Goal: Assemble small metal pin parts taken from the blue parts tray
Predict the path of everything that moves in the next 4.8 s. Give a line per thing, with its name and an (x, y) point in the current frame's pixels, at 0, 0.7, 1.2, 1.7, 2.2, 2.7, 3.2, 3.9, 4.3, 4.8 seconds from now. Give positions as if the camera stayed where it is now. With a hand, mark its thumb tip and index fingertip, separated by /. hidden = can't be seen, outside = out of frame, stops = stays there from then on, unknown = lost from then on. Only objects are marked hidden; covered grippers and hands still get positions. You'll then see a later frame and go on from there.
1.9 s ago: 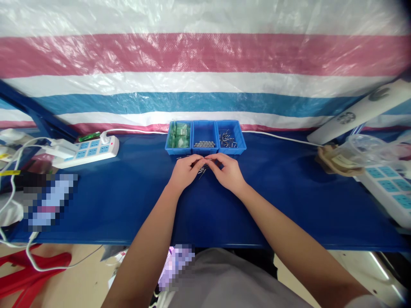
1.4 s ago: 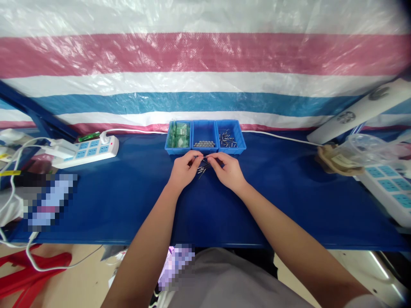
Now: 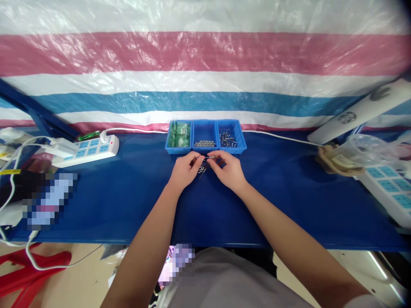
thin dark metal pin: (206, 157) (206, 156) (205, 157) (204, 158) (208, 157) (207, 158) (205, 157) (208, 159) (222, 149) hidden
left hand: (203, 158)/(202, 161) (205, 160)/(204, 157) (205, 160)/(204, 158) (205, 160)/(201, 169) (208, 162)/(209, 158) (206, 162)/(207, 158) (204, 159)/(205, 159) (202, 158)/(200, 170) (203, 157)/(203, 166) (203, 157)/(202, 166)
right hand: (209, 159)/(208, 156) (208, 159)/(206, 158) (208, 159)/(205, 159) (206, 163)/(203, 160) (210, 158)/(205, 155) (207, 161)/(208, 158) (207, 159)/(207, 158) (211, 154)/(210, 164) (227, 142)/(224, 154) (212, 159)/(211, 157)

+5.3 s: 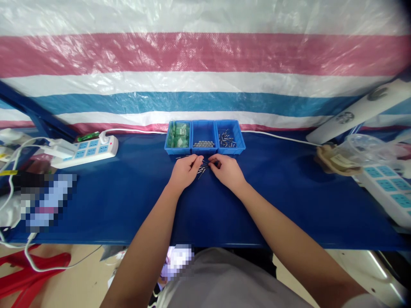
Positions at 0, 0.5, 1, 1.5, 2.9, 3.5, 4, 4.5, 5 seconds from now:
thin dark metal pin: hidden (205, 165) (208, 159) (208, 158) stops
thin metal pin with silver tip: hidden (203, 176) (209, 181) (208, 190) stops
left hand: (202, 157)/(202, 166) (202, 157)/(202, 166) (203, 158)/(202, 164) (207, 163)/(208, 158) (201, 157)/(200, 161) (201, 159)/(201, 158) (201, 159)/(201, 160) (201, 158)/(201, 156) (200, 157)/(200, 161)
right hand: (211, 164)/(207, 161) (211, 169)/(204, 167) (212, 162)/(209, 161) (208, 159)/(216, 160) (208, 157)/(208, 156) stops

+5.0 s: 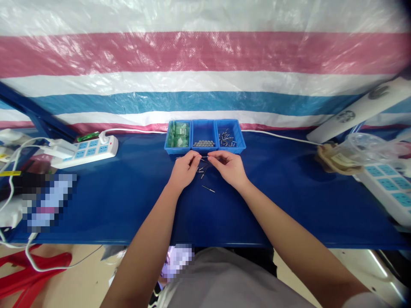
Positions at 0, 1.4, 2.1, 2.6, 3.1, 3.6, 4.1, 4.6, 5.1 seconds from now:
right hand: (208, 158)/(207, 155) (208, 157)/(207, 156) (207, 159)/(206, 156) (207, 159)/(206, 157) (208, 159)/(207, 158) (209, 157)/(208, 158) (209, 156)/(208, 166) stops

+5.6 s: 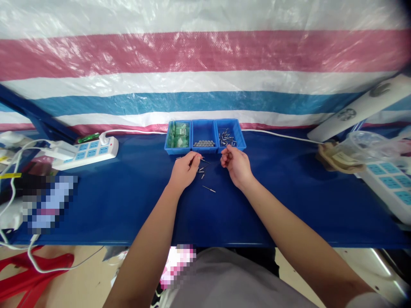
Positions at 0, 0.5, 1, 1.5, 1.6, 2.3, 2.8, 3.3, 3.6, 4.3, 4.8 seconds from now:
left hand: (199, 156)/(202, 158) (199, 156)/(202, 158) (199, 156)/(202, 159) (207, 163)/(208, 159) (207, 164)/(209, 159) (203, 160)/(204, 159) stops
right hand: (226, 143)/(223, 152) (210, 163)/(207, 159) (215, 164)/(209, 162) (211, 158)/(219, 160) (209, 159)/(218, 161) (209, 156)/(213, 152) (208, 157)/(208, 156) stops

